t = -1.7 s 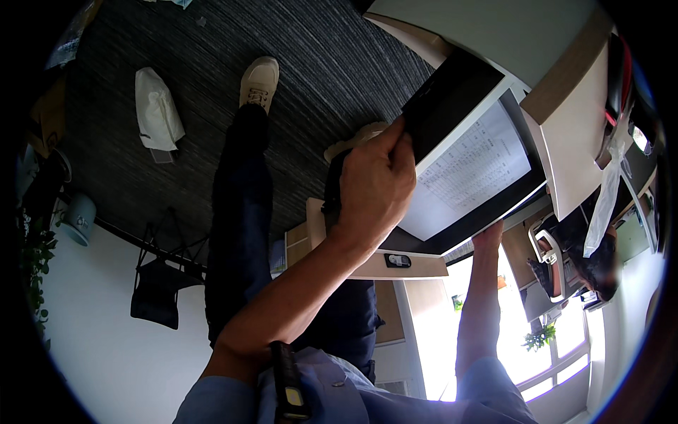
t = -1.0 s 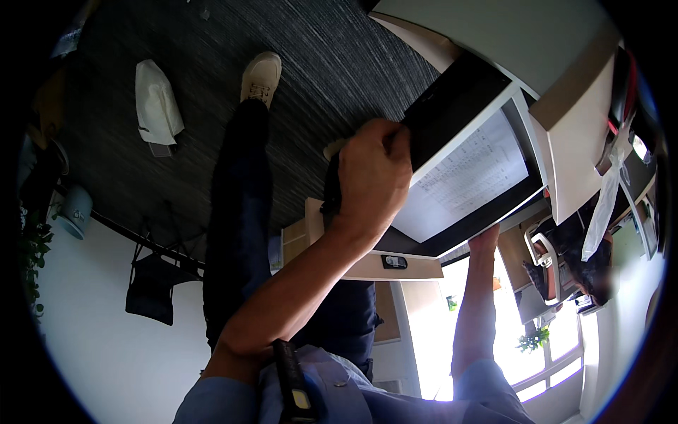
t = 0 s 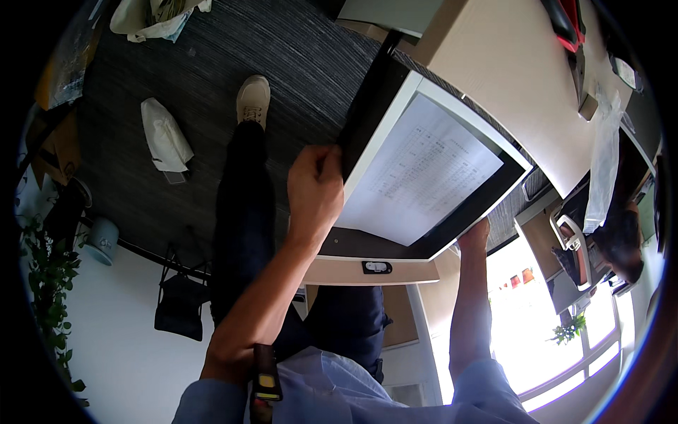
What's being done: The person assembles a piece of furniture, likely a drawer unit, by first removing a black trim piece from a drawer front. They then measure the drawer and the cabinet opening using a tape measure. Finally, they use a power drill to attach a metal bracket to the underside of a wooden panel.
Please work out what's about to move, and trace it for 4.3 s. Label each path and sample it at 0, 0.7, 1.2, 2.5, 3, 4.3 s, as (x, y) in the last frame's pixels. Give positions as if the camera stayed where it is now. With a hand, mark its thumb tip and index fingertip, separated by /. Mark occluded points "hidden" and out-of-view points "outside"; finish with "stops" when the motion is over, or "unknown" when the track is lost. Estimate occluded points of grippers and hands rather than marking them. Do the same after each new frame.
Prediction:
white drawer with wooden front: (413, 178) (387, 212) (379, 227) (340, 194) (318, 87) (315, 49)
left hand: (332, 154)/(336, 155) (307, 193)/(313, 191) (308, 198)/(313, 197) (270, 182)/(279, 179) (244, 60)/(250, 62) (247, 10)/(249, 13)
right hand: (480, 201)/(469, 192) (453, 222)/(446, 215) (444, 237)/(435, 230) (415, 184)/(406, 178) (403, 85)/(394, 81) (375, 55)/(365, 54)

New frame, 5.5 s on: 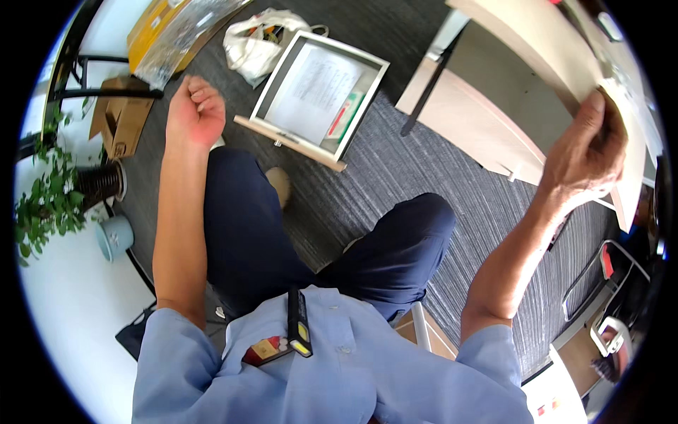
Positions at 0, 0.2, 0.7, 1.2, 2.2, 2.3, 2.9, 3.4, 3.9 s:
left hand: (191, 72)/(193, 78) (200, 65)/(207, 66) (265, 43)/(280, 38) (349, 72)/(366, 73) (219, 139)/(224, 131) (225, 135)/(230, 127) (243, 160)/(243, 157) (249, 151)/(248, 145) (246, 101)/(251, 103)
right hand: (593, 95)/(599, 97) (592, 95)/(599, 95) (587, 101)/(593, 99) (592, 105)/(595, 102) (608, 78)/(616, 80) (609, 80)/(617, 80) (609, 89)/(614, 90) (614, 96)/(615, 91) (621, 96)/(624, 100)

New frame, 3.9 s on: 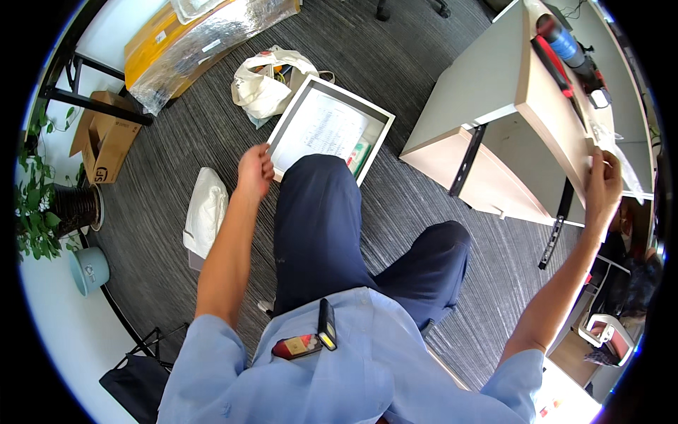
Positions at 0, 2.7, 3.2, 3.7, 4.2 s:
yellow tape measure: hidden (295, 82) (371, 112) (380, 211) (382, 229)
left hand: (264, 146)/(269, 148) (296, 72)/(286, 81) (350, 111)/(365, 133) (374, 197)/(363, 213) (354, 211)/(342, 211)
right hand: (598, 152)/(599, 152) (613, 173)/(605, 189) (562, 231)/(559, 240) (358, 229)/(380, 180) (380, 232)/(380, 213)

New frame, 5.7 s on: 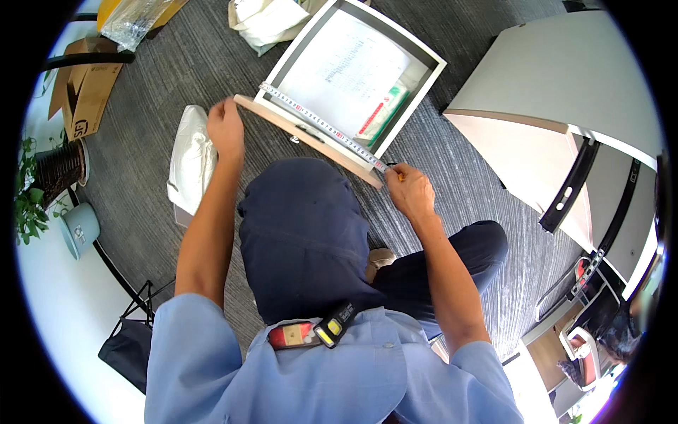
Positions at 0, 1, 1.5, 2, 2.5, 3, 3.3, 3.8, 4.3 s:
yellow tape measure: (328, 129) (321, 142) (318, 146) (317, 143) (317, 141) (318, 140) (319, 141) (317, 139) (317, 133)
left hand: (231, 100)/(232, 102) (231, 94)/(241, 93) stops
right hand: (393, 171)/(394, 172) (389, 178)/(390, 178) (390, 189)/(384, 180) (388, 186)/(384, 180) (390, 183)/(383, 176) (389, 183)/(384, 178) (387, 182)/(384, 179) (390, 182)/(386, 180) (394, 176)/(393, 175)

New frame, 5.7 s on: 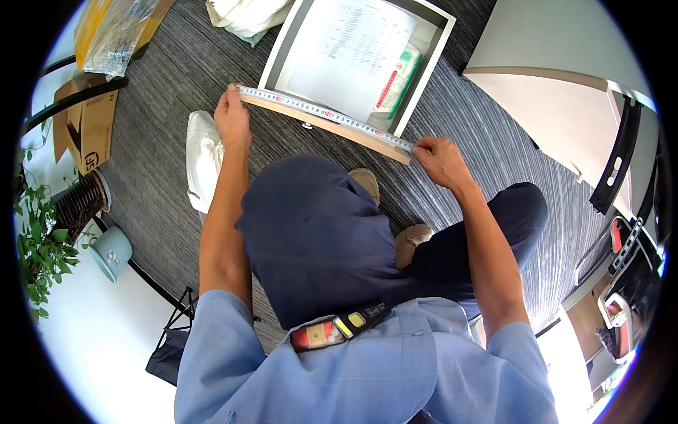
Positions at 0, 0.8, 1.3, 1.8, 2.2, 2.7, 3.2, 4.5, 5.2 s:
left hand: (233, 86)/(246, 88) (229, 91)/(244, 92) (303, 120)/(314, 130) (305, 117)/(311, 133) (305, 117)/(312, 132) (242, 113)/(249, 110) (233, 88)/(245, 86) (234, 90)/(249, 89) (238, 90)/(250, 86)
right hand: (419, 149)/(419, 149) (422, 145)/(421, 145) (424, 141)/(424, 142) (424, 141)/(424, 142) (421, 140)/(421, 141) (420, 144)/(419, 145) (422, 150)/(422, 150) (426, 137)/(429, 139) (426, 140)/(431, 142)

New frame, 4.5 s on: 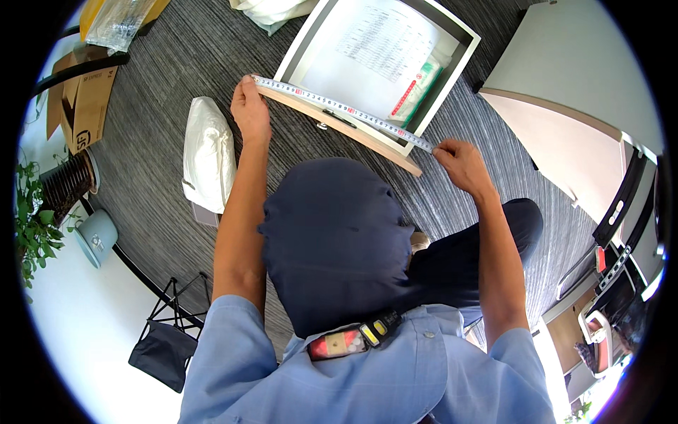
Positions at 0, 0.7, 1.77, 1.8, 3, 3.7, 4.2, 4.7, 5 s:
yellow tape measure: (349, 109) (346, 109) (362, 95) (353, 98) (647, 225) (651, 218) (653, 215) (657, 224) (659, 225)
left hand: (247, 79)/(262, 79) (251, 79)/(264, 76) (240, 59)/(252, 58) (237, 54)/(250, 52) unknown
right hand: (439, 151)/(441, 153) (439, 154)/(442, 155) (455, 153)/(453, 152) (457, 156)/(455, 154) (627, 275)/(626, 267) (634, 269)/(633, 260) (637, 268)/(636, 262) (637, 273)/(637, 264) (639, 273)/(639, 266)

